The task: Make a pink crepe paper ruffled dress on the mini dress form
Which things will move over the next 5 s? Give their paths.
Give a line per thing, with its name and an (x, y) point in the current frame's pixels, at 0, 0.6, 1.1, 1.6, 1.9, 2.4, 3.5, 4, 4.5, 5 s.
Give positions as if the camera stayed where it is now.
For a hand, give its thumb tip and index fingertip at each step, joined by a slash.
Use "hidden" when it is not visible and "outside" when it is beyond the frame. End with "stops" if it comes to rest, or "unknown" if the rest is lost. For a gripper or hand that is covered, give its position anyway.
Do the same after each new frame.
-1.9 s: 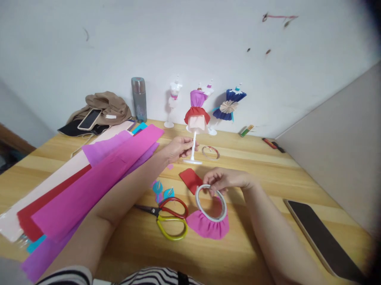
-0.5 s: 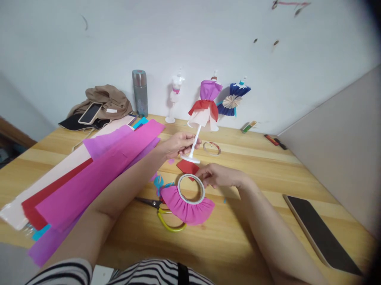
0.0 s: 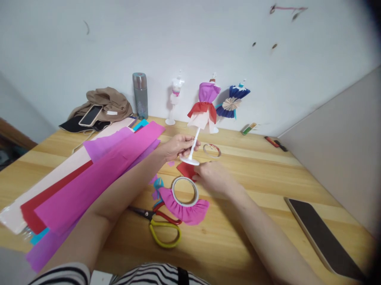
mini dress form with purple and red paper dress: (203, 111) (220, 123) (223, 126) (222, 126) (216, 123) (215, 125) (222, 131) (221, 131) (218, 131) (215, 131)
left hand: (198, 142)/(199, 146) (213, 155)/(209, 159) (214, 159)/(210, 162) (214, 159)/(209, 162) (212, 155)/(207, 160) (210, 153)/(204, 159) (210, 159)/(205, 163) (208, 160)/(206, 163) (209, 159)/(205, 160) (203, 160)/(204, 159)
right hand: (195, 174)/(199, 180) (222, 143)/(230, 142) (236, 141)/(235, 149) (232, 142)/(235, 147) (232, 146)/(231, 145) (225, 143)/(216, 146) (228, 142)/(228, 155) (226, 143)/(224, 157) (220, 144)/(222, 156) (214, 147)/(217, 160)

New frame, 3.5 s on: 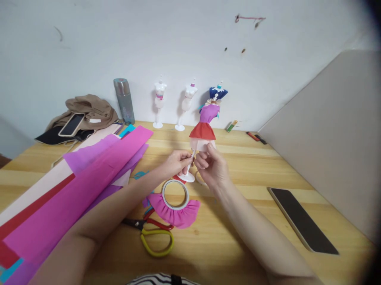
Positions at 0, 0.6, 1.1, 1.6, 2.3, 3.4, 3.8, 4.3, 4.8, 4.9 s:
mini dress form with purple and red paper dress: (203, 132) (202, 132) (200, 133) (199, 132) (196, 132) (185, 127) (181, 125) (183, 124) (193, 126) (191, 127)
right hand: (208, 143)/(210, 155) (206, 144)/(207, 157) (201, 146)/(206, 157) (196, 149)/(200, 161) (190, 153)/(195, 163) (181, 167)/(173, 164) (193, 149)/(187, 149) (186, 155)/(190, 153) (181, 159)/(186, 149) (182, 158)/(183, 147)

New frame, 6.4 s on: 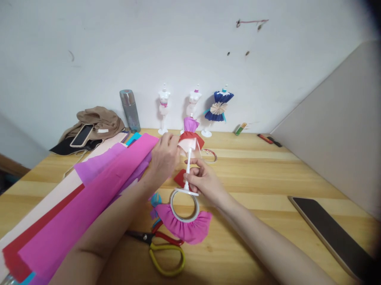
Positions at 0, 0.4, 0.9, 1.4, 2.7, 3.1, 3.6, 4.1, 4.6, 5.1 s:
mini dress form with purple and red paper dress: (190, 140) (188, 140) (189, 138) (190, 137) (176, 142) (178, 140) (184, 139) (181, 140) stops
left hand: (173, 145)/(178, 142) (179, 147)/(184, 147) (175, 144)/(179, 145) (174, 144)/(179, 145) (165, 131)/(170, 136) (167, 131)/(169, 134) (182, 142)/(183, 136) (174, 136)/(176, 142) (173, 135)/(177, 139) (172, 134)/(176, 138)
right hand: (183, 174)/(187, 164) (183, 178)/(186, 166) (184, 175)/(188, 165) (183, 173)/(188, 163) (177, 186)/(176, 176) (181, 181)/(179, 169) (184, 178)/(182, 166) (183, 180)/(181, 169) (181, 182)/(179, 172) (178, 184)/(178, 173)

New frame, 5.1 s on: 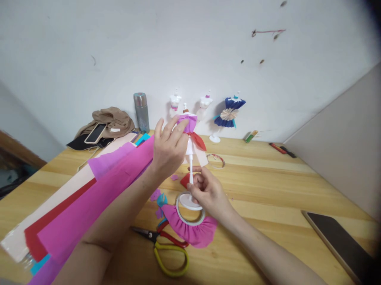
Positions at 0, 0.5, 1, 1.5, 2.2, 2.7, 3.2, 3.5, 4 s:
mini dress form with purple and red paper dress: (190, 141) (193, 140) (201, 136) (203, 135) (205, 138) (202, 139) (197, 141) stops
left hand: (184, 137)/(188, 140) (189, 136)/(190, 139) (191, 142)/(191, 142) (187, 145)/(189, 148) (191, 148)/(191, 142) (186, 150)/(201, 141) (184, 152)/(202, 140) (188, 150)/(202, 144) (196, 151)/(200, 150)
right hand: (187, 185)/(186, 174) (189, 182)/(189, 172) (194, 176)/(196, 164) (194, 177)/(197, 164) (192, 177)/(196, 166) (189, 180)/(192, 168) (187, 182)/(189, 170) (188, 181)/(190, 169) (190, 179)/(191, 166)

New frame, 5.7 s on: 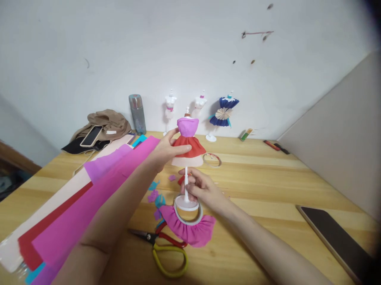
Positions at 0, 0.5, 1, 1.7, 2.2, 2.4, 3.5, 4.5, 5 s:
mini dress form with purple and red paper dress: (188, 146) (186, 148) (192, 144) (217, 140) (205, 153) (206, 153) hidden (200, 156) (200, 156)
white tape roll: (188, 212) (188, 212) (188, 212) (188, 212) (188, 212) (188, 212) (188, 212) (186, 203) (184, 201)
pink crepe paper ruffle: (188, 232) (188, 232) (188, 232) (188, 232) (188, 232) (188, 232) (188, 232) (182, 226) (178, 226)
left hand: (194, 148)/(184, 129) (197, 152)/(188, 132) (190, 149)/(180, 130) (176, 133)/(179, 146) (172, 117)/(168, 144) (172, 116)/(167, 147) (215, 201)/(191, 222) (176, 192)/(172, 197) (169, 198)/(166, 205)
right hand: (185, 188)/(181, 176) (183, 191)/(178, 178) (187, 183)/(184, 170) (199, 166)/(201, 157) (194, 174)/(192, 172) (193, 174)/(191, 171) unknown

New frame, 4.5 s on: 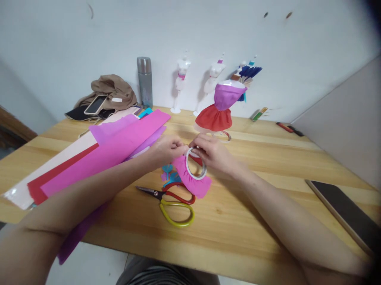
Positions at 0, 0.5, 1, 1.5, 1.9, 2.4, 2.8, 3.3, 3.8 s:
white tape roll: (196, 163) (196, 159) (196, 158) (196, 162) (193, 167) (201, 160) (195, 163) (202, 168) (202, 173)
pink crepe paper ruffle: (191, 181) (188, 179) (185, 178) (185, 181) (180, 181) (189, 166) (180, 173) (189, 180) (195, 189)
left hand: (186, 152)/(181, 156) (179, 156)/(175, 163) (178, 150)/(182, 148) (175, 153)/(183, 155) (166, 153)/(168, 156) (171, 145)/(177, 148) (166, 148)/(168, 150) (171, 156)/(172, 159) (177, 170)/(179, 171)
right hand: (192, 149)/(190, 152) (196, 143)/(192, 146) (197, 142)/(194, 144) (196, 147)/(194, 150) (194, 158)/(198, 161) (189, 162)/(195, 163) (191, 159)/(199, 159) (198, 166)/(202, 165) (195, 166)/(201, 168)

